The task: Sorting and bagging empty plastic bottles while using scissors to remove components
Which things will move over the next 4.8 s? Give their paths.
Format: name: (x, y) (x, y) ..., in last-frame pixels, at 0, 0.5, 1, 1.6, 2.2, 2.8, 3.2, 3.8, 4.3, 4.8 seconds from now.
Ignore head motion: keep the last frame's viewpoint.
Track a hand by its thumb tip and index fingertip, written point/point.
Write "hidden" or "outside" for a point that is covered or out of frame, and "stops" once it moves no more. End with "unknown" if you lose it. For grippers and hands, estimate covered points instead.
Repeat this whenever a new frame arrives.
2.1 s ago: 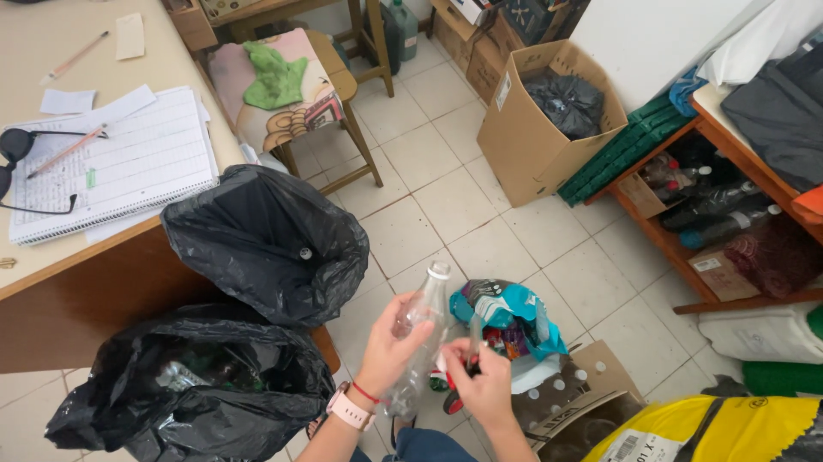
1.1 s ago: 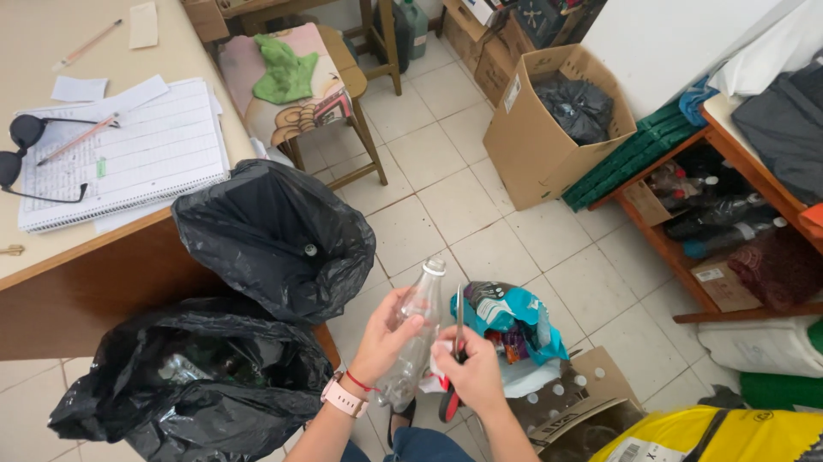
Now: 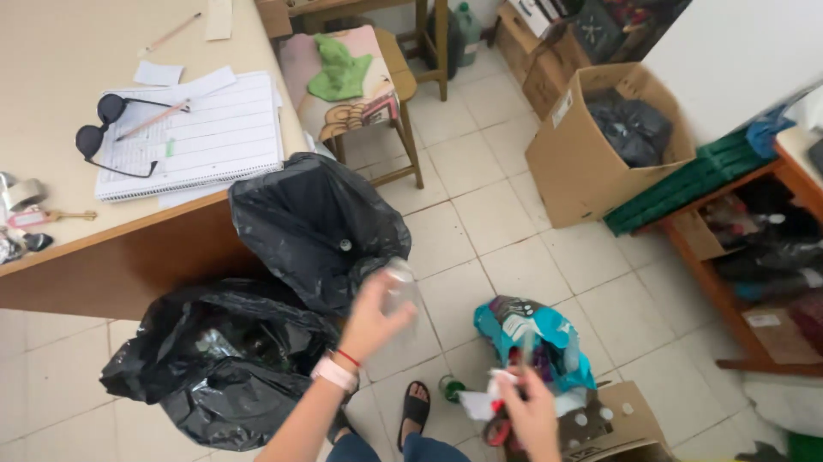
small clear plastic bottle: (397, 308) (340, 253) hidden hidden hidden hidden hidden hidden hidden hidden
scissors with red and black handles: (513, 389) (572, 443) (569, 418) (532, 406) (439, 353) (347, 392) (333, 395) (352, 330) (340, 363) (349, 357)
red and white bottle label: (487, 397) (533, 416) (554, 394) (529, 365) hidden hidden hidden hidden hidden hidden
large clear bottle with green cap: hidden hidden hidden hidden hidden (267, 373) (198, 349) (250, 330) (255, 305) (279, 306)
green Sprite label: hidden hidden hidden hidden hidden (266, 373) (200, 348) (250, 316) (254, 291) (277, 295)
black trash bag: (321, 234) (316, 238) (310, 254) (317, 229) stops
left hand: (411, 307)/(396, 274) (358, 260)/(322, 265) (358, 364)/(350, 358) (372, 420)/(383, 409) (247, 353)/(256, 340) (248, 372)/(261, 350) (229, 385)/(167, 333) (219, 357)/(261, 313) (253, 328)/(240, 277) (282, 334)/(257, 281)
right hand: (501, 381)/(502, 375) (565, 417)/(569, 419) (582, 397)/(580, 407) (530, 387)/(532, 401) (428, 341)/(432, 343) (332, 386)/(333, 378) (332, 355)/(331, 343) (330, 324)/(339, 325) (336, 355)/(344, 381) (342, 343)/(350, 363)

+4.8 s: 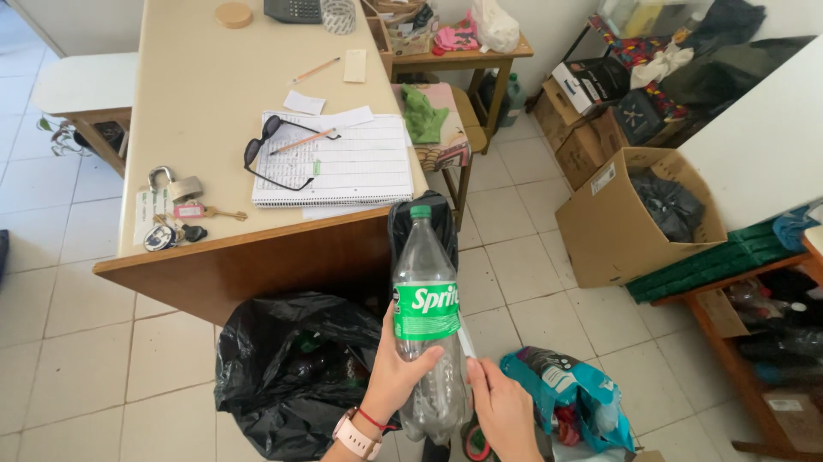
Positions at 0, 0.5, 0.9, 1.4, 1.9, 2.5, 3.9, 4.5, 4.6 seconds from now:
scissors with red and black handles: (473, 379) (527, 354) (571, 445) (574, 456) outside (596, 444) (583, 390) (593, 399) (589, 407)
large clear bottle with green cap: (428, 321) (444, 350) (467, 368) (507, 376) (519, 371) (545, 386) (555, 376) (566, 366) (564, 360)
green Sprite label: (427, 311) (445, 343) (470, 357) (509, 370) (520, 365) (549, 370) (548, 375) (556, 376) (559, 390)
small scrap of label: hidden (534, 277) (594, 386) hidden hidden hidden hidden hidden hidden
left hand: (439, 346)/(401, 296) (443, 385)/(426, 326) (468, 392)/(452, 343) (511, 401)/(488, 352) (525, 395)/(500, 347) (550, 392)/(538, 367) (546, 369)/(540, 345) (575, 411)/(542, 330) (560, 393)/(540, 327)
right hand: (471, 365)/(470, 385) (532, 335)/(518, 358) (586, 423)/(564, 437) (572, 440)/(570, 448) (584, 450)/(573, 454) (584, 418)/(577, 424) (572, 379)/(565, 364) (572, 384)/(575, 381) (563, 399)/(565, 394)

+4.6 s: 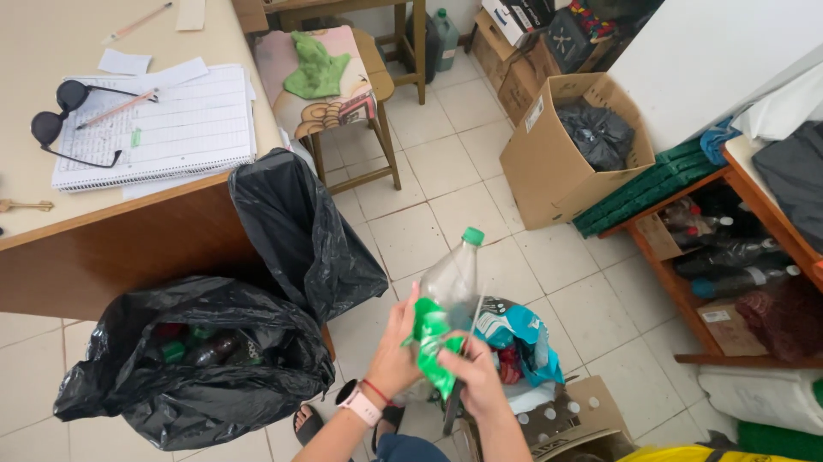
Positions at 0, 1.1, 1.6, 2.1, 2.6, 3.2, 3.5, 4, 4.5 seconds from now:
scissors with red and black handles: (465, 359) (462, 330) (462, 352) (509, 373) (547, 425) (484, 364) (456, 350) (443, 381) (446, 371)
large clear bottle with green cap: (440, 314) (408, 305) (398, 284) (389, 304) (368, 320) (415, 319) (406, 325) (406, 306) (410, 323)
green Sprite label: (436, 346) (438, 326) (434, 313) (464, 324) (529, 379) hidden hidden hidden hidden
left hand: (439, 349)/(412, 284) (402, 319)/(432, 288) (406, 317)/(403, 263) (394, 335)/(375, 271) (374, 356)/(351, 293) (417, 367)/(393, 300) (414, 364)/(402, 303) (415, 345)/(379, 286) (420, 365)/(393, 301)
right hand: (438, 355)/(443, 349) (443, 311)/(450, 326) (447, 327)/(448, 343) (492, 360)/(503, 364) (543, 405)/(547, 410) (465, 348)/(465, 344) (429, 340)/(434, 331) (437, 366)/(442, 391) (437, 356)/(451, 374)

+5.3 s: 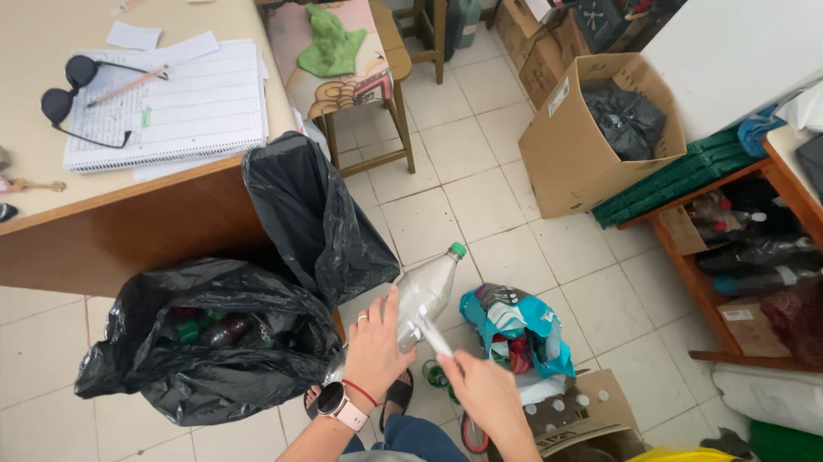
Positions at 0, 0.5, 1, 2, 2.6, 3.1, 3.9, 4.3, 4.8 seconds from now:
scissors with red and black handles: (453, 370) (476, 368) (475, 371) (470, 369) (480, 366) (481, 360) (481, 361) (482, 362) (483, 379)
large clear bottle with green cap: (406, 313) (469, 304) (477, 310) (474, 308) (479, 308) (476, 306) (476, 307) (471, 311) (476, 325)
left hand: (413, 349)/(394, 289) (467, 346)/(435, 284) (441, 314)/(448, 314) (443, 302)/(450, 291) (443, 303)/(454, 292) (442, 304)/(445, 301) (442, 306)/(446, 300) (436, 308)/(434, 307) (449, 319)/(454, 310)
right hand: (443, 351)/(460, 378) (476, 346)/(458, 299) (482, 349)/(463, 310) (463, 346)/(474, 298) (468, 348)/(471, 298) (459, 344)/(476, 296) (460, 346)/(475, 299) (460, 352)/(472, 303) (491, 355)/(463, 308)

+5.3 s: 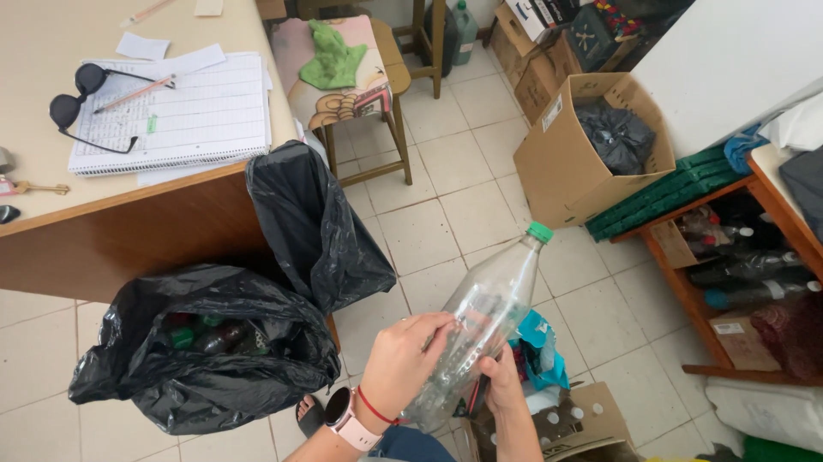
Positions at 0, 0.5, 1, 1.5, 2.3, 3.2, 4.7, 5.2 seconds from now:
left hand: (447, 329)/(451, 320) (450, 331)/(450, 319) (440, 320)/(440, 317) (442, 321)/(441, 321) (452, 336)/(454, 340) (446, 341)/(446, 340) (437, 330)/(443, 318) (435, 323)/(440, 314)

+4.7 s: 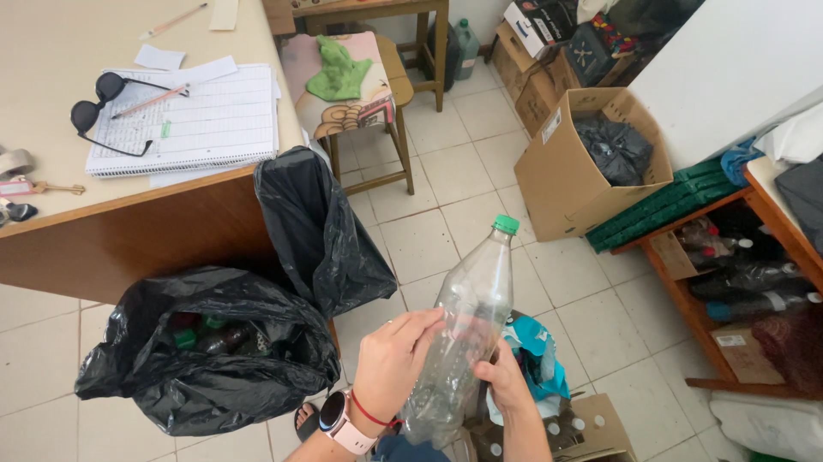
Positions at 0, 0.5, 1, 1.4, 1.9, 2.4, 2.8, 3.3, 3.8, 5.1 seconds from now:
scissors with red and black handles: (484, 389) (479, 393) (479, 390) (479, 383) (479, 384) (476, 383) (468, 376) (455, 394) (502, 363) (383, 270)
large clear bottle with green cap: (462, 334) (461, 335) (459, 333) (455, 325) (454, 330) (449, 330) (445, 327) (434, 351) (458, 361) hidden
black trash bag: (320, 234) (320, 234) (320, 234) (320, 234) (320, 234) (320, 234) (320, 234) (320, 234) (320, 234) (327, 252)
left hand: (436, 327)/(442, 315) (434, 320)/(439, 312) (428, 317)/(435, 307) (426, 316)/(425, 317) (419, 317)/(416, 313) (407, 311)/(423, 312) (398, 320)/(379, 335) (385, 316)/(406, 327) (435, 337)/(444, 327) (375, 316)/(386, 311)
right hand: (474, 365)/(461, 323) (471, 369)/(452, 320) (467, 363)/(454, 321) (453, 360)/(455, 314) (462, 361)/(454, 320) (465, 353)/(450, 318) (453, 349)/(451, 317) (432, 388)/(440, 342) (463, 364)/(489, 342) (365, 262)/(380, 247)

